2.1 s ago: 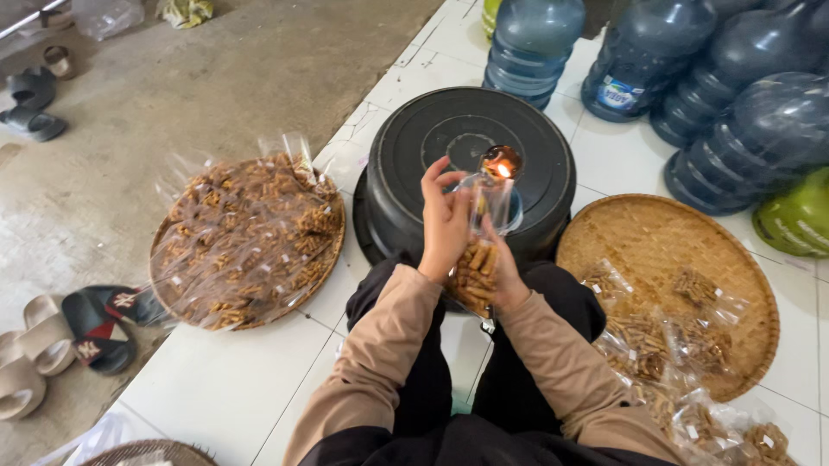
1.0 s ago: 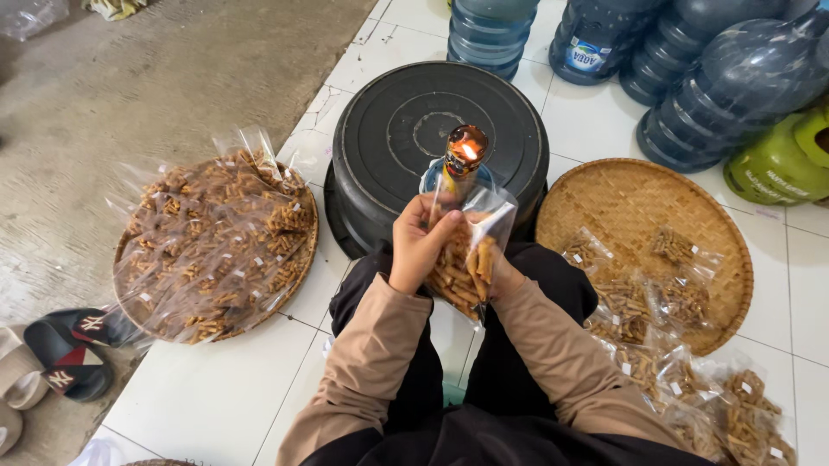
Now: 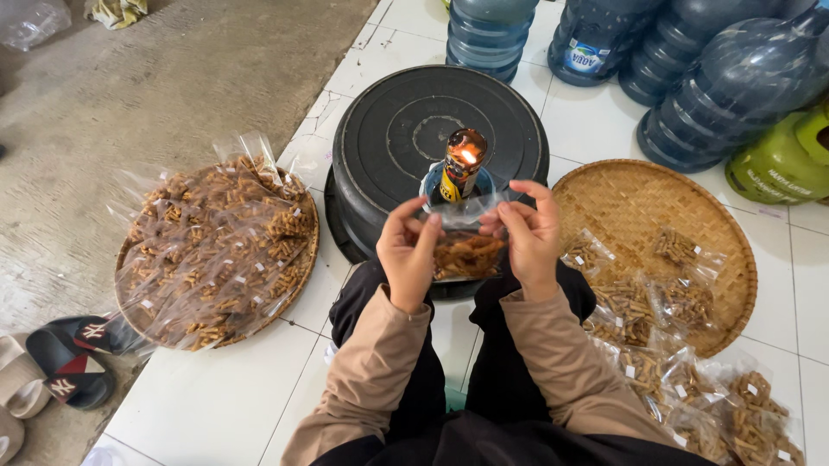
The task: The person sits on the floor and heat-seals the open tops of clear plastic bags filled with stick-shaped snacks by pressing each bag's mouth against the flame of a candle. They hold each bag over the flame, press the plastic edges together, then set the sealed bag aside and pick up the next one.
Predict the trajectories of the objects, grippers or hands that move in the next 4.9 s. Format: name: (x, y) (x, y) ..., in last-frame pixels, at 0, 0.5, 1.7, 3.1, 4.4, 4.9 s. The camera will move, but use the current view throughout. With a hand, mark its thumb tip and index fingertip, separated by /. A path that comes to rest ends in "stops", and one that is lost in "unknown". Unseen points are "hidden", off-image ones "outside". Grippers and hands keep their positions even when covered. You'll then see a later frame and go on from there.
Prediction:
clear plastic bag of stick snacks: (465, 246) (462, 291) (457, 293) (457, 307) (465, 312) (487, 275)
left hand: (435, 217)/(427, 203) (434, 244)/(439, 229) (453, 238)/(451, 238) (433, 250)/(430, 253) (453, 255)/(453, 263) (456, 228)/(462, 235)
right hand: (506, 206)/(513, 183) (506, 239)/(489, 230) (475, 240)/(469, 237) (459, 244)/(458, 244) (474, 244)/(471, 250) (561, 166)/(555, 172)

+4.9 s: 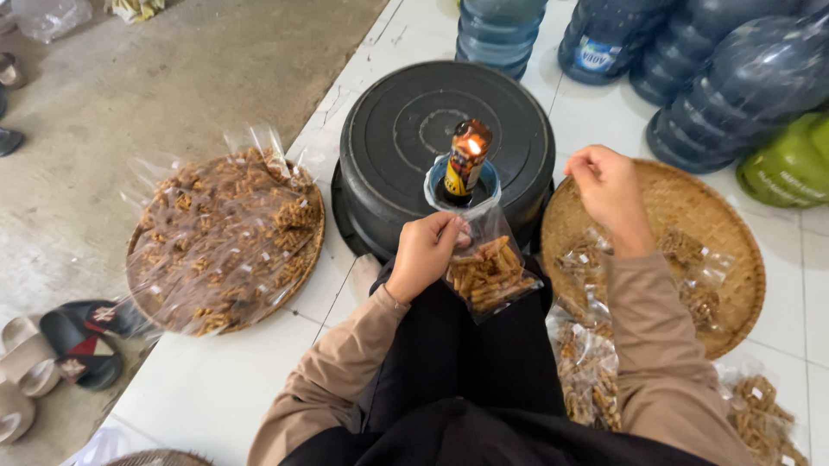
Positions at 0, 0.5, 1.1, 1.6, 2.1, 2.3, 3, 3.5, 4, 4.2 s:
clear plastic bag of stick snacks: (490, 268) (509, 257) (495, 256) (492, 234) (478, 229) (479, 227) stops
left hand: (460, 220)/(466, 227) (485, 197)/(487, 200) (464, 203)/(467, 210) (466, 186)/(472, 191) (455, 177)/(453, 184) (454, 174)/(452, 181) stops
right hand: (566, 160)/(561, 167) (499, 191)/(495, 192) (492, 190)/(485, 198) (493, 170)/(490, 174) (485, 163)/(482, 169) (487, 161)/(484, 167) (484, 162)/(480, 168) (484, 161)/(480, 167) (488, 158)/(485, 164) (489, 157)/(486, 162)

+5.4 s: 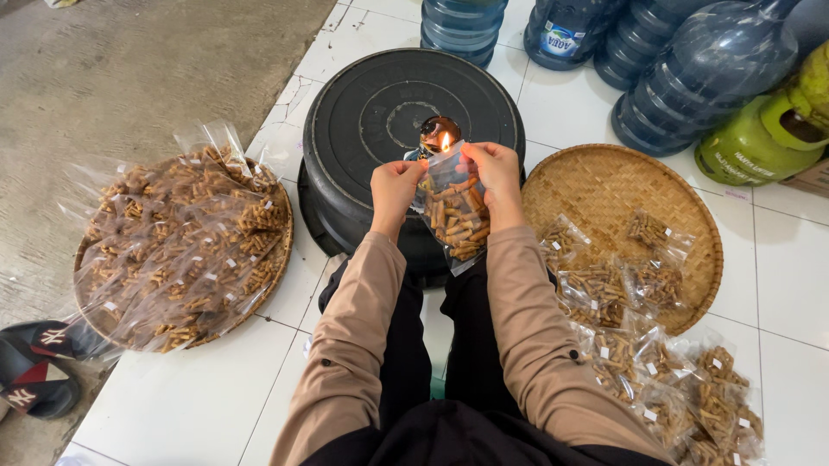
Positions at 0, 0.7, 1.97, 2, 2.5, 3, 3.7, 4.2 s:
clear plastic bag of stick snacks: (456, 210) (460, 209) (465, 203) (465, 203) (466, 203) (469, 200) stops
left hand: (424, 162)/(424, 171) (425, 162)/(427, 169) (424, 164)/(429, 163) (424, 164)/(429, 162) (426, 162)/(431, 160) stops
right hand: (467, 144)/(464, 148) (470, 143)/(469, 149) (481, 140)/(480, 146) (482, 140)/(480, 146) (486, 140)/(484, 145) (492, 140)/(490, 145) (497, 139)/(496, 145) (500, 137)/(498, 143)

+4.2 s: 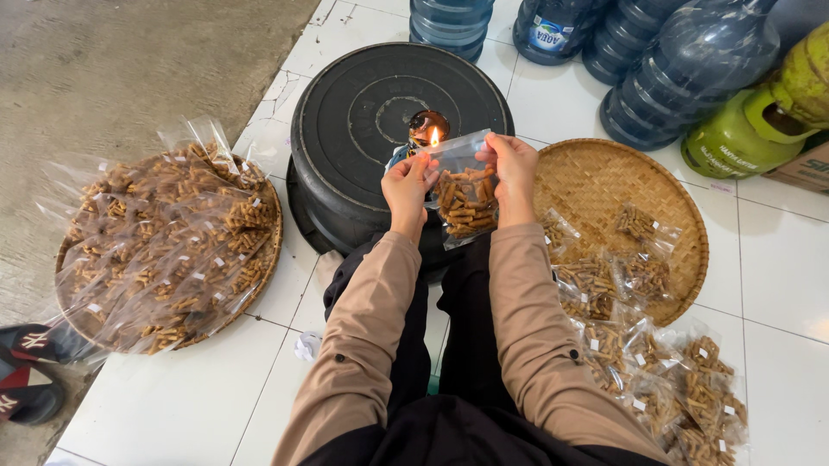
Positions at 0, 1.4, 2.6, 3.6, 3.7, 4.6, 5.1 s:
clear plastic bag of stick snacks: (465, 192) (477, 189) (474, 188) (457, 185) (456, 184) (445, 187) (441, 189)
left hand: (423, 153)/(427, 153) (439, 146)/(443, 150) (433, 150)/(439, 152) (414, 154)/(417, 157) (413, 153)/(416, 157) (399, 157)/(406, 159) (394, 160)/(401, 162)
right hand: (490, 132)/(488, 138) (507, 132)/(506, 137) (502, 129)/(501, 136) (480, 126)/(478, 133) (479, 126)/(477, 133) (463, 127)/(461, 134) (457, 127)/(455, 134)

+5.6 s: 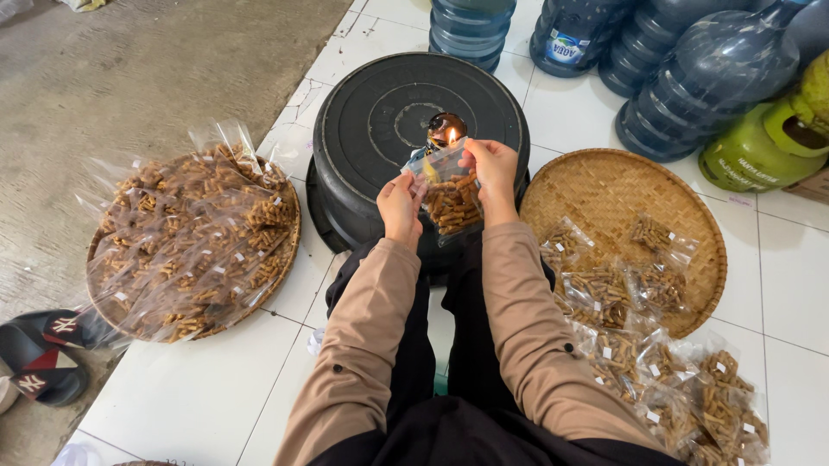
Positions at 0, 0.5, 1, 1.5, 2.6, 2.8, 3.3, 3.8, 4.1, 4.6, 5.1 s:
clear plastic bag of stick snacks: (449, 194) (445, 197) (443, 197) (457, 191) (484, 186) (489, 185) (501, 187) (477, 230) (456, 227) (449, 232) (461, 253)
left hand: (405, 168)/(411, 170) (399, 173)/(406, 174) (397, 176)/(404, 178) (412, 165)/(419, 169) (449, 145)/(459, 150) (455, 146)/(464, 152) (471, 178)/(468, 184) (443, 214)/(437, 220) (425, 215)/(417, 223) (404, 219)/(394, 225) (430, 227)/(423, 232)
right hand: (467, 136)/(466, 141) (460, 139)/(460, 145) (461, 144)/(459, 147) (476, 134)/(475, 141) (518, 130)/(516, 139) (523, 133)/(522, 140) (549, 155)/(549, 157) (473, 243)/(477, 176) (440, 255)/(429, 188) (504, 198)/(529, 150) (472, 227)/(480, 222)

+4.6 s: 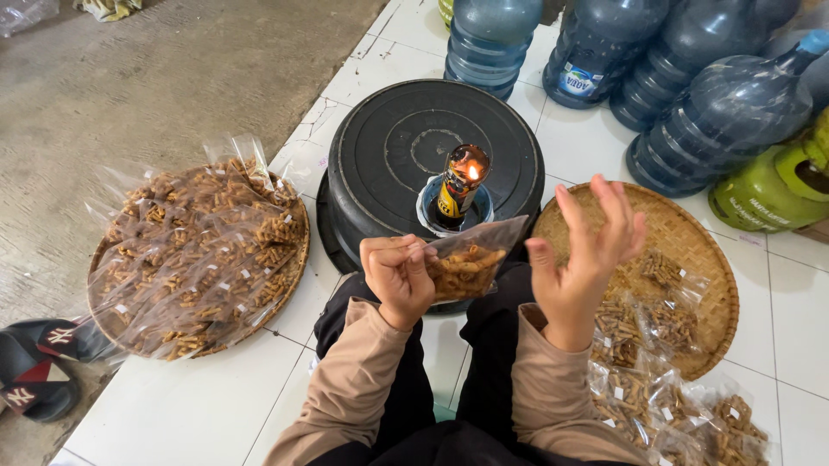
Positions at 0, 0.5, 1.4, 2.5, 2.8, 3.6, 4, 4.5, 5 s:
clear plastic bag of stick snacks: (466, 264) (479, 286) (479, 283) hidden hidden hidden hidden hidden hidden
clear plastic bag of stick snacks: hidden hidden hidden (278, 233) (277, 224) (364, 227) (446, 265) (453, 245) (438, 238)
left hand: (421, 248)/(411, 254) (446, 257)/(439, 262) (429, 242)/(428, 240) (289, 247)/(259, 231) (271, 229)/(248, 204) (309, 210)/(302, 214) (444, 196)/(438, 170) (409, 219)/(408, 184) (418, 197)/(408, 197)
right hand: (530, 237)/(555, 189) (493, 262)/(501, 257) (531, 265)/(512, 220) (613, 357)/(613, 360) (625, 353)/(626, 354) (518, 232)/(504, 221) (461, 221)/(434, 226) (474, 217)/(433, 194) (491, 204)/(439, 183)

